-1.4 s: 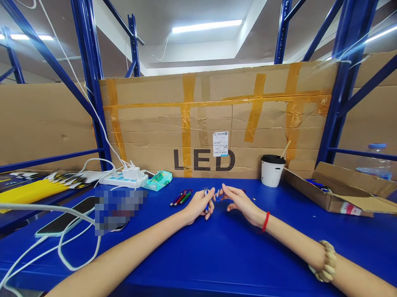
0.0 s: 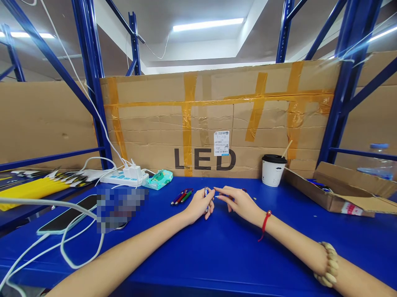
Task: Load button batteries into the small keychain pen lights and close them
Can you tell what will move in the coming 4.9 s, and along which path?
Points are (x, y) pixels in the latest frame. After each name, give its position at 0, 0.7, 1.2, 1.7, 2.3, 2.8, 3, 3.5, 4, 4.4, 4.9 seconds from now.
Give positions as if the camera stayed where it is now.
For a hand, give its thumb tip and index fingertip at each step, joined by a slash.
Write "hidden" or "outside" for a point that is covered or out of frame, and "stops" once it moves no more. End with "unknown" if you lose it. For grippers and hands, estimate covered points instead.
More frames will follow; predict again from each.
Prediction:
blue keychain pen light: (207, 201) (207, 197) (207, 195) (213, 194) (216, 191) (214, 190) (213, 193) (216, 198) (216, 200) (216, 200) hidden
blue pen light end cap: (218, 195) (217, 197) (218, 192) (220, 183) (219, 186) (217, 185) (218, 190) (220, 199) (220, 200) (220, 200) hidden
left hand: (217, 187)/(214, 197) (219, 189)/(213, 198) (218, 188)/(214, 197) (219, 191)/(218, 198) (219, 191)/(219, 198) (217, 190)/(218, 194) (216, 191)/(218, 189) (214, 197)/(219, 199) (212, 200)/(216, 202) (214, 203)/(217, 201) (225, 213)/(229, 199)
right hand: (219, 196)/(212, 191) (218, 200)/(216, 205) (219, 194)/(215, 199) (223, 188)/(215, 184) (222, 189)/(214, 188) (221, 191)/(214, 186) (221, 194)/(214, 189) (220, 202)/(217, 204) (222, 203)/(216, 197) (222, 202)/(216, 198) (226, 200)/(223, 203)

